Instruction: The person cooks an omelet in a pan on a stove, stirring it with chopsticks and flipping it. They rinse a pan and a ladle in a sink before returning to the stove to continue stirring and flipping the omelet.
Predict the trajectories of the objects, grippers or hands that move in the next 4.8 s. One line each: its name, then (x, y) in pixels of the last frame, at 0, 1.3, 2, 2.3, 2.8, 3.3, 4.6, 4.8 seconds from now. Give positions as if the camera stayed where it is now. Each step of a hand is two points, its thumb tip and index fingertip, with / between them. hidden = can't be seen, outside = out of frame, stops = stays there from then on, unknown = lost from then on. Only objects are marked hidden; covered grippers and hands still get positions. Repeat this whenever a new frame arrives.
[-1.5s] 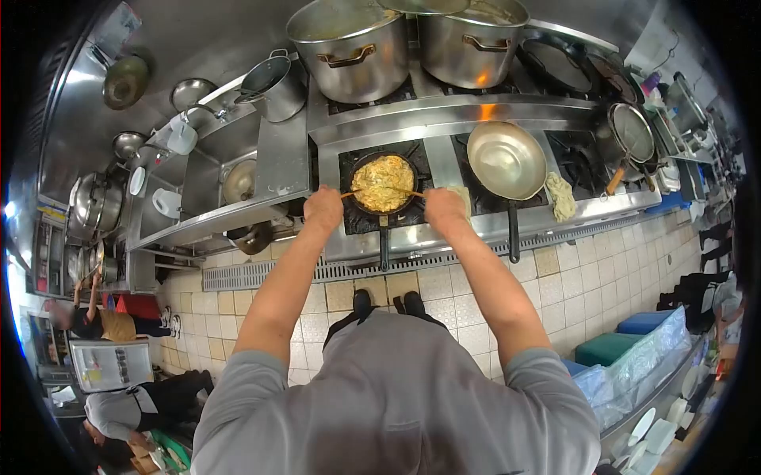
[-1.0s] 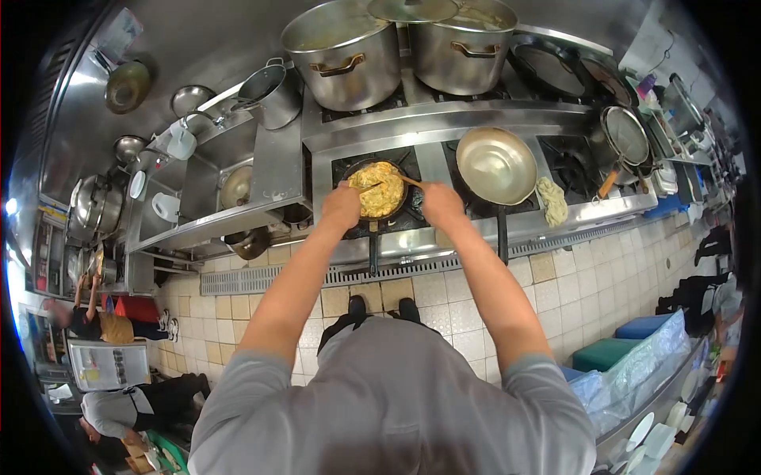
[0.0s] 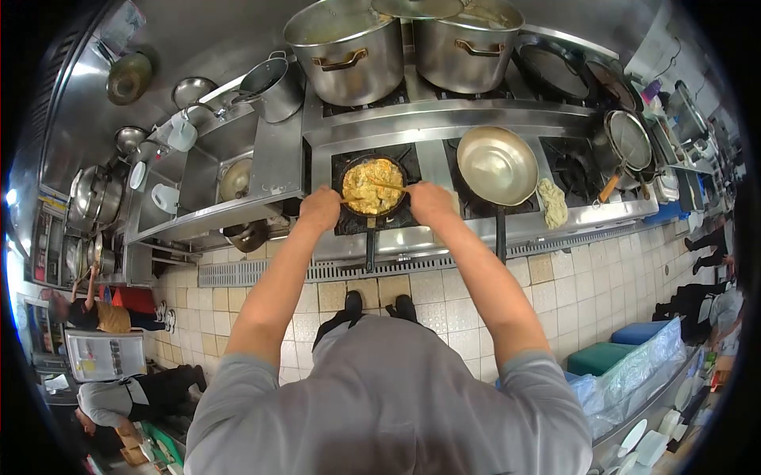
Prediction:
long wooden chopstick: (350, 199) (327, 201) (320, 220) stops
long wooden chopstick: (390, 186) (401, 201) (340, 218) (332, 215) hidden hidden (335, 223) (335, 223)
steel ladle with wooden handle: hidden hidden (245, 189) (245, 189) (245, 189) (245, 189) (210, 168) (221, 183)
left hand: (330, 208)/(333, 205) (310, 220)/(318, 204) (308, 250)/(309, 237) (233, 301)/(231, 287) (191, 318)/(192, 319) (159, 217)/(163, 217) (220, 152)/(226, 151) (225, 158)/(230, 156)
right hand: (421, 202)/(419, 201) (435, 221)/(424, 208) (329, 258)/(330, 242) (302, 253)/(307, 235) (197, 147)/(203, 149) (216, 117)/(216, 116) (202, 172)/(205, 160) (184, 185)/(192, 182)

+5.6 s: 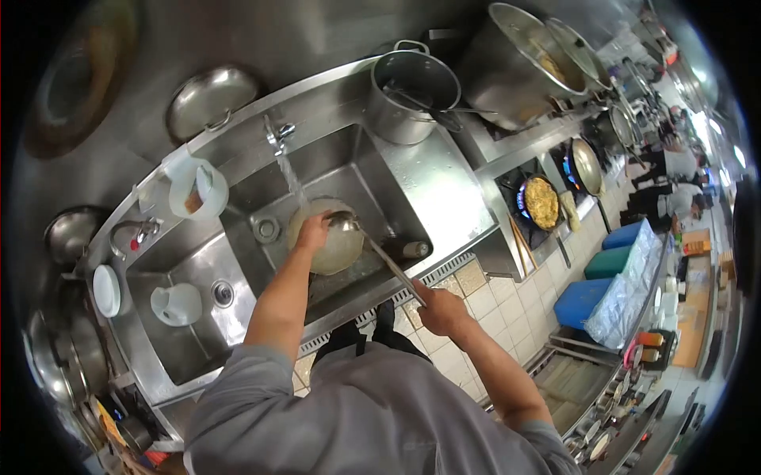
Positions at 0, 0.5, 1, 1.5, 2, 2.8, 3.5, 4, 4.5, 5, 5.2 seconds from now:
steel frying pan with black handle: (326, 236) (326, 236) (327, 235) (308, 240) (305, 234) (309, 231) (314, 238) stops
steel ladle with wooden handle: (382, 255) (424, 135) (375, 101) stops
bamboo scrubbing brush: (405, 249) (405, 249) (387, 251) (366, 228) (343, 241) (329, 265) (323, 203) (314, 266) (304, 232) (312, 225) (296, 248)
left hand: (327, 221)/(331, 214) (300, 260)/(294, 260) (309, 289)/(308, 301) (301, 302)/(292, 303) (298, 297)/(289, 299) (297, 298)/(288, 299) (302, 298)/(293, 301) stops
right hand: (425, 309)/(420, 280) (433, 198)/(439, 166) (389, 259)/(388, 253) (389, 246)/(384, 226) (362, 250)/(353, 239) (365, 263)/(340, 253) (359, 216)/(340, 202) (336, 276)/(326, 256) (320, 247)/(320, 241) (286, 235)/(291, 237) (282, 256)/(285, 251)

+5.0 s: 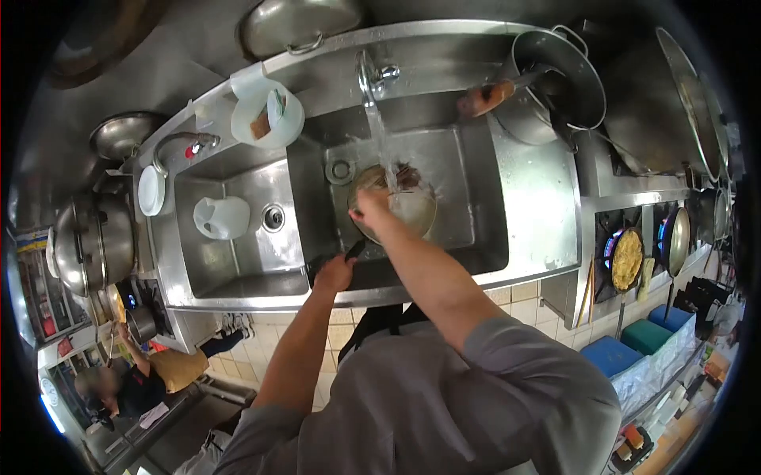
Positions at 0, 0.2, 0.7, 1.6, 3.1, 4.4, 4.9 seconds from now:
bamboo scrubbing brush: (390, 182) (364, 201) (381, 186) (384, 184) (361, 192) (438, 229) (470, 245)
left hand: (353, 259)/(344, 261) (351, 260)/(343, 261) (351, 257)/(344, 256) (349, 258)/(341, 258) (352, 257)/(344, 258) (356, 259)/(347, 254) (385, 145)/(398, 157)
right hand: (357, 188)/(362, 190) (344, 209)/(350, 204) (397, 217)/(398, 198) (393, 216)/(400, 198) (357, 203)/(359, 205) (461, 254)/(456, 241) (441, 185)/(437, 184)

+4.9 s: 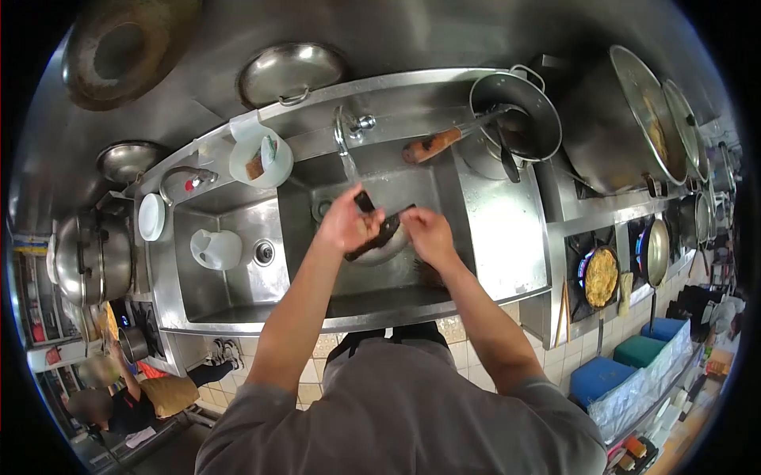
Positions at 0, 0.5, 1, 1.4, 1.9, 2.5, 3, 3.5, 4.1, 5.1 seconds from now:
steel frying pan with black handle: (380, 237) (387, 231) (371, 249) (356, 260) (344, 312) (556, 419) (609, 428) (679, 347) (683, 242) (682, 238)
left hand: (359, 187)/(370, 197) (367, 172)/(367, 177) (337, 291)/(338, 289) (332, 339)/(332, 326) (336, 408)/(344, 393) (500, 470)/(504, 462) (593, 428)/(584, 429) (497, 390)/(494, 391) (511, 457)/(508, 452) unknown
right hand: (406, 220)/(404, 220) (373, 113)/(370, 106) (396, 171)/(395, 179) (488, 385)/(488, 382) (486, 440)/(488, 436) (547, 463)/(543, 459) (604, 430)/(602, 437) (658, 375)/(656, 379) (680, 284)/(678, 283) (574, 394)/(573, 392)

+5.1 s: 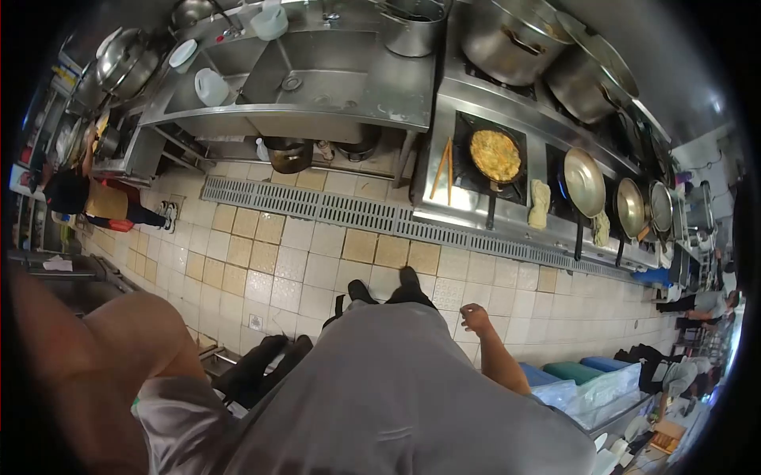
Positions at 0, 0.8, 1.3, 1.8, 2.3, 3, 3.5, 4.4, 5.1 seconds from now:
black frying pan: (495, 157) (495, 157) (495, 157) (495, 157) (491, 160) (530, 132) (526, 121) (494, 160) (494, 160)
yellow omelet: (495, 156) (495, 156) (495, 156) (495, 156) (492, 158) (532, 128) (534, 112) (494, 161) (494, 161)
right hand: (462, 309)/(461, 310) (367, 253)/(371, 257) (335, 308)/(343, 309) (380, 286)/(377, 282) (473, 199)/(468, 203) (542, 196)/(537, 209) (529, 175)/(523, 187) (519, 227)/(517, 223) (544, 218)/(549, 210)

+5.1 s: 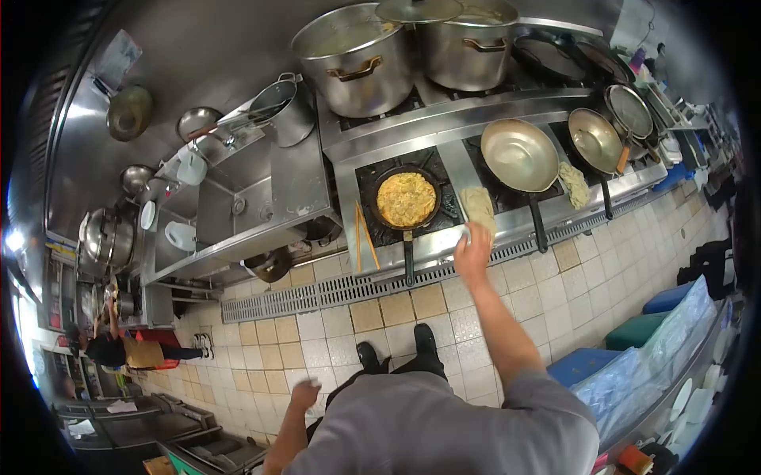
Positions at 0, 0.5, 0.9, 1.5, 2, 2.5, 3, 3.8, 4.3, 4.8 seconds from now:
long wooden chopstick: (358, 239) (352, 231) (322, 232) (372, 201) (376, 203) (390, 202) (388, 210) (374, 209) (386, 198) (400, 193)
long wooden chopstick: (369, 236) (365, 228) (380, 237) (425, 188) (440, 180) (443, 198) (447, 203) (426, 207) (431, 198) (452, 200)
left hand: (322, 390)/(315, 382) (353, 254)/(349, 248) (312, 254)/(316, 249) (360, 216)/(364, 207) (363, 220)/(363, 213) (378, 213)/(380, 208) (371, 221)/(378, 213) (356, 222)/(358, 218) (368, 208)/(372, 200) (386, 204)/(390, 198)
right hand: (465, 238)/(466, 226) (365, 254)/(367, 249) (384, 275)/(384, 254) (444, 184)/(440, 185) (462, 179)/(457, 179) (469, 198)/(467, 200) (471, 202)/(469, 204) (454, 209)/(453, 210) (456, 206)/(456, 208) (480, 202)/(477, 205)

